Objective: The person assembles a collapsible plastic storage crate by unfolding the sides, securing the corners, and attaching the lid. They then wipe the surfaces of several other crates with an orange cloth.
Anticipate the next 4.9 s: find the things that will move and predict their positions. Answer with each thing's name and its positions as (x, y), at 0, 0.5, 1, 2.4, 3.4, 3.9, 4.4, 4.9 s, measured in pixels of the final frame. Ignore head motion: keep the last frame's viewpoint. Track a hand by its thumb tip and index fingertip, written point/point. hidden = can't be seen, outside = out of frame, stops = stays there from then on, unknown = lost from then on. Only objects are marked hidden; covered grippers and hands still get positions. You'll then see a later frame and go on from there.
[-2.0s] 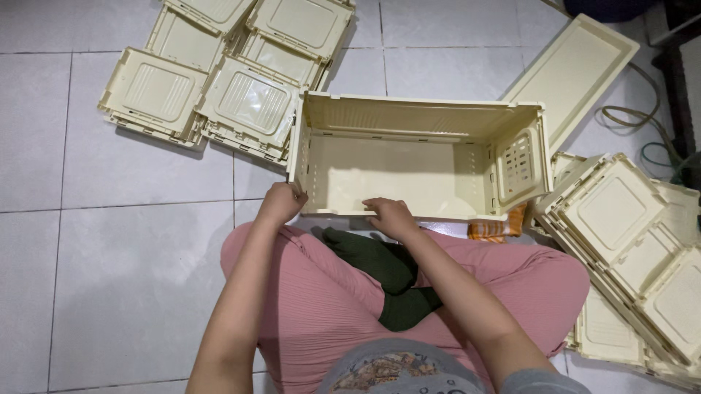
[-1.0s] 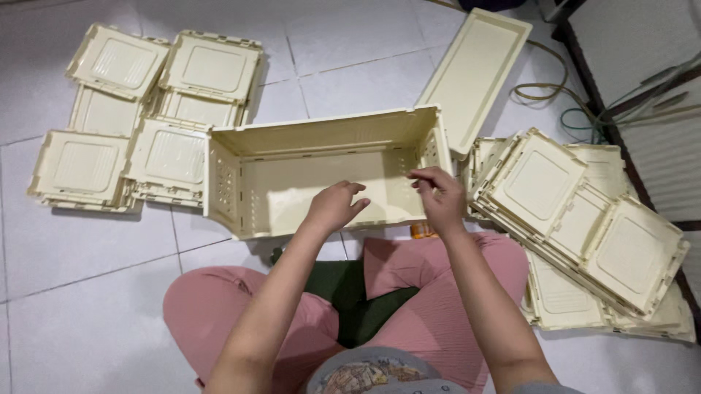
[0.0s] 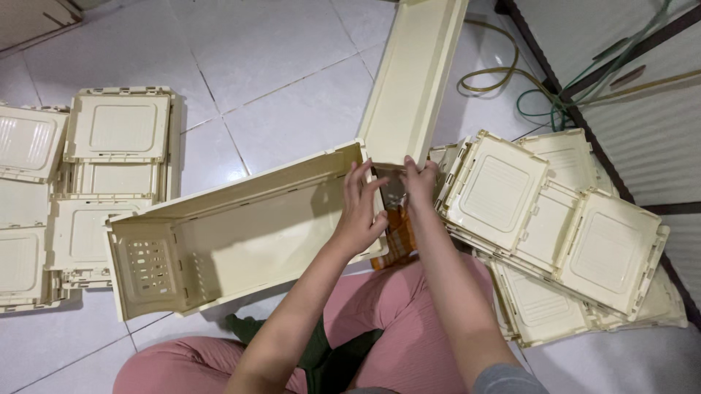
unfolded cream plastic crate: (250, 232) (240, 250) (188, 393) stops
cream rectangular crate lid: (414, 74) (467, 82) (399, 108) (290, 204) (222, 247) (211, 232) (236, 231) (240, 228)
left hand: (382, 213)/(382, 179) (380, 199)/(358, 176) (312, 194)/(295, 180) (227, 264)/(227, 249) (216, 314)/(223, 305) (247, 284)/(236, 275) (261, 280)/(256, 267) (236, 276)/(253, 255)
right hand: (411, 157)/(422, 160) (485, 200)/(484, 195) (389, 229)/(402, 208) (346, 222)/(365, 195) (317, 237)/(314, 189) (296, 261)/(278, 248) (317, 262)/(296, 249) (315, 260)/(297, 249)

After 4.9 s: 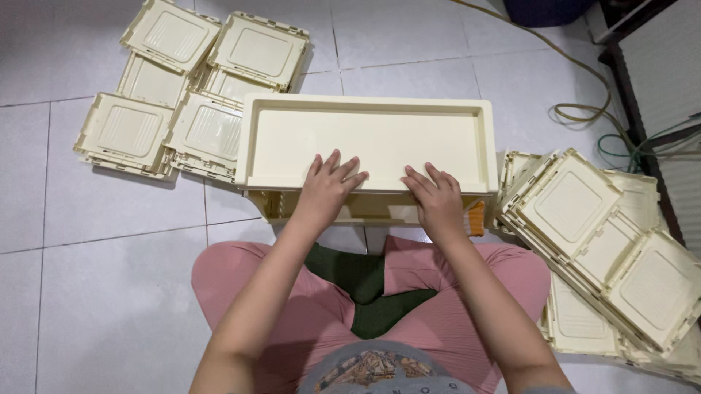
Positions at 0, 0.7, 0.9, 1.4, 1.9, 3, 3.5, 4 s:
unfolded cream plastic crate: (369, 207) (369, 207) (369, 207) (369, 207) (390, 208) (354, 224) (360, 220) (376, 234)
cream rectangular crate lid: (367, 144) (366, 151) (368, 154) (369, 163) (378, 178) (379, 176) (378, 174) (392, 175)
left hand: (344, 185)/(364, 172) (346, 196)/(368, 180) (364, 207)/(361, 182) (352, 120)/(330, 118) (350, 140)/(332, 134) (281, 112)/(271, 128) (277, 110)/(271, 128) (259, 144)/(273, 142)
right hand: (414, 192)/(404, 178) (461, 133)/(466, 111) (472, 114)/(470, 103) (455, 128)/(469, 120) (461, 133)/(471, 129) (461, 137)/(474, 128) (459, 136)/(476, 131) (416, 139)/(419, 123)

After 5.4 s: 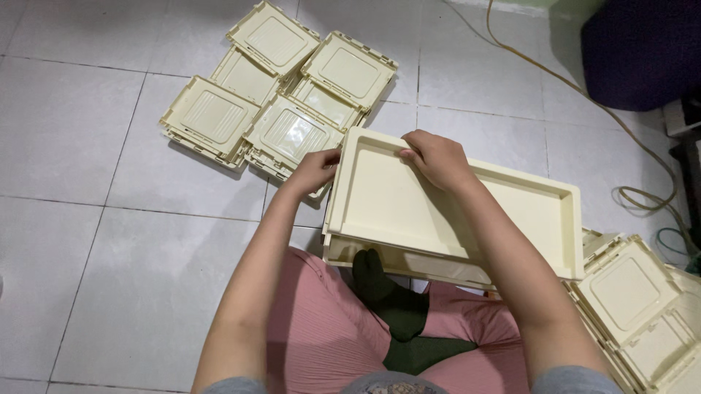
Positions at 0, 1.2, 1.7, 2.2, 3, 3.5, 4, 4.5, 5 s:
unfolded cream plastic crate: (422, 265) (414, 263) (431, 260) (446, 263) (475, 261) (475, 261) (475, 261) (447, 268) (445, 253)
left hand: (343, 167)/(344, 154) (344, 155)/(336, 155) (344, 203)/(317, 174) (338, 204)/(325, 172) (481, 262)/(491, 223) (479, 262)/(511, 233) (484, 233)/(486, 217) (364, 169)/(364, 137) (346, 152)/(348, 143)
right hand: (399, 150)/(405, 143) (382, 166)/(392, 154) (356, 202)/(354, 172) (358, 201)/(357, 173) (547, 222)/(576, 206) (541, 222)/(565, 223) (550, 222)/(570, 224) (500, 277)/(522, 284) (430, 244)/(460, 244)

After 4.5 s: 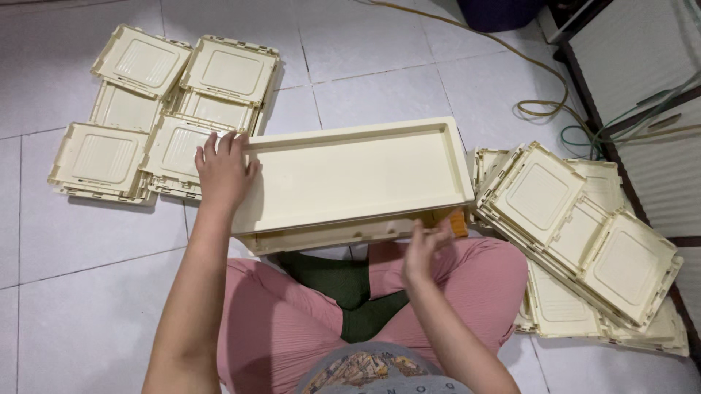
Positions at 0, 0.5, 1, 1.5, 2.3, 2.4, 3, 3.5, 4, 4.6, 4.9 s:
unfolded cream plastic crate: (353, 233) (345, 220) (355, 197) (379, 116) (408, 47) (411, 43) (410, 49) (420, 56) stops
cream rectangular crate lid: (346, 175) (344, 166) (351, 131) (383, 98) (416, 18) (419, 16) (417, 12) (427, 24) stops
stack of folded cream crates: (214, 114) (214, 114) (214, 114) (214, 114) (214, 114) (214, 114) (214, 114) (214, 114) (224, 121) (259, 138) (283, 152)
left hand: (257, 163)/(244, 133) (231, 152)/(229, 142) (264, 159)/(256, 153) (358, 177)/(341, 148) (391, 85)/(381, 57) (393, 80)/(384, 52) (399, 79)/(384, 58) (300, 145)/(289, 129) (215, 201)/(195, 190) (238, 198)/(206, 196) (247, 191)/(212, 191)
right hand: (419, 225)/(443, 225) (340, 216)/(375, 206) (374, 161)/(379, 149) (366, 203)/(387, 170) (404, 106)/(416, 80) (407, 100)/(421, 74) (410, 104)/(424, 77) (325, 148)/(332, 112) (262, 192)/(251, 174) (263, 204)/(261, 196) (266, 213)/(266, 212)

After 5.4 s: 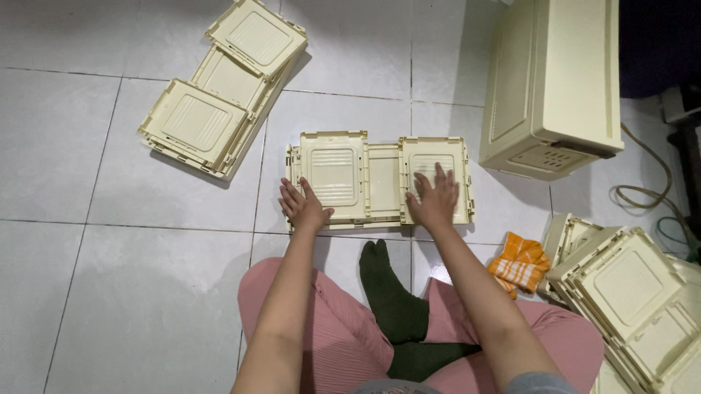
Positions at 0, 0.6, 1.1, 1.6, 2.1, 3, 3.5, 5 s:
stack of folded cream crates: (380, 183) (406, 200) (417, 213) (420, 215) (411, 209) (408, 210) (407, 210) (403, 214)
orange checked cloth: (518, 265) (518, 265) (518, 265) (525, 252) (516, 242) (450, 208) (459, 212) (442, 259)
left hand: (333, 209)/(298, 178) (348, 219)/(320, 182) (353, 228)/(331, 188) (424, 214)/(422, 187) (424, 211)/(425, 193) (419, 218)/(421, 195) (421, 216)/(424, 195) (418, 222)/(422, 202)
right hand: (406, 193)/(417, 172) (438, 231)/(454, 208) (449, 248)/(462, 224) (513, 239)/(531, 239) (511, 245)/(509, 230) (435, 206)/(440, 189) (441, 204)/(446, 192) (429, 271)/(418, 260)

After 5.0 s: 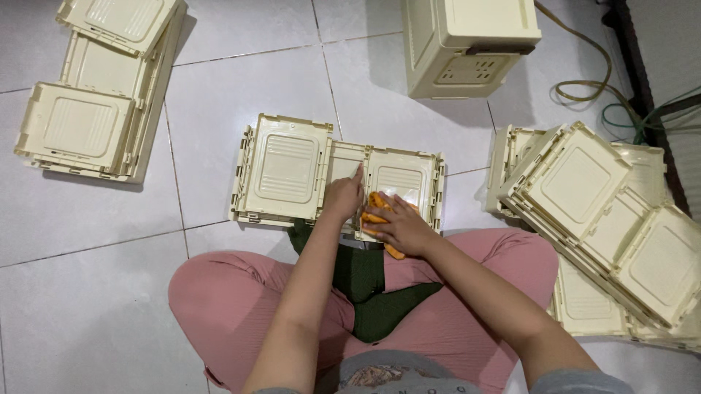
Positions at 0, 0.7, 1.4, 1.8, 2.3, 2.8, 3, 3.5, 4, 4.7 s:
orange checked cloth: (383, 222) (392, 216) (390, 191) (400, 194) (410, 192) (402, 222) (393, 232) (384, 241) (385, 179) (407, 194)
right hand: (377, 236)/(366, 227) (393, 228)/(374, 217) (373, 200)/(388, 172) (390, 185)/(407, 165) (401, 186)/(417, 171) (393, 225)/(411, 218) (391, 231)/(398, 224) (384, 236)/(389, 231) (379, 180)/(387, 163) (404, 206)/(403, 178)

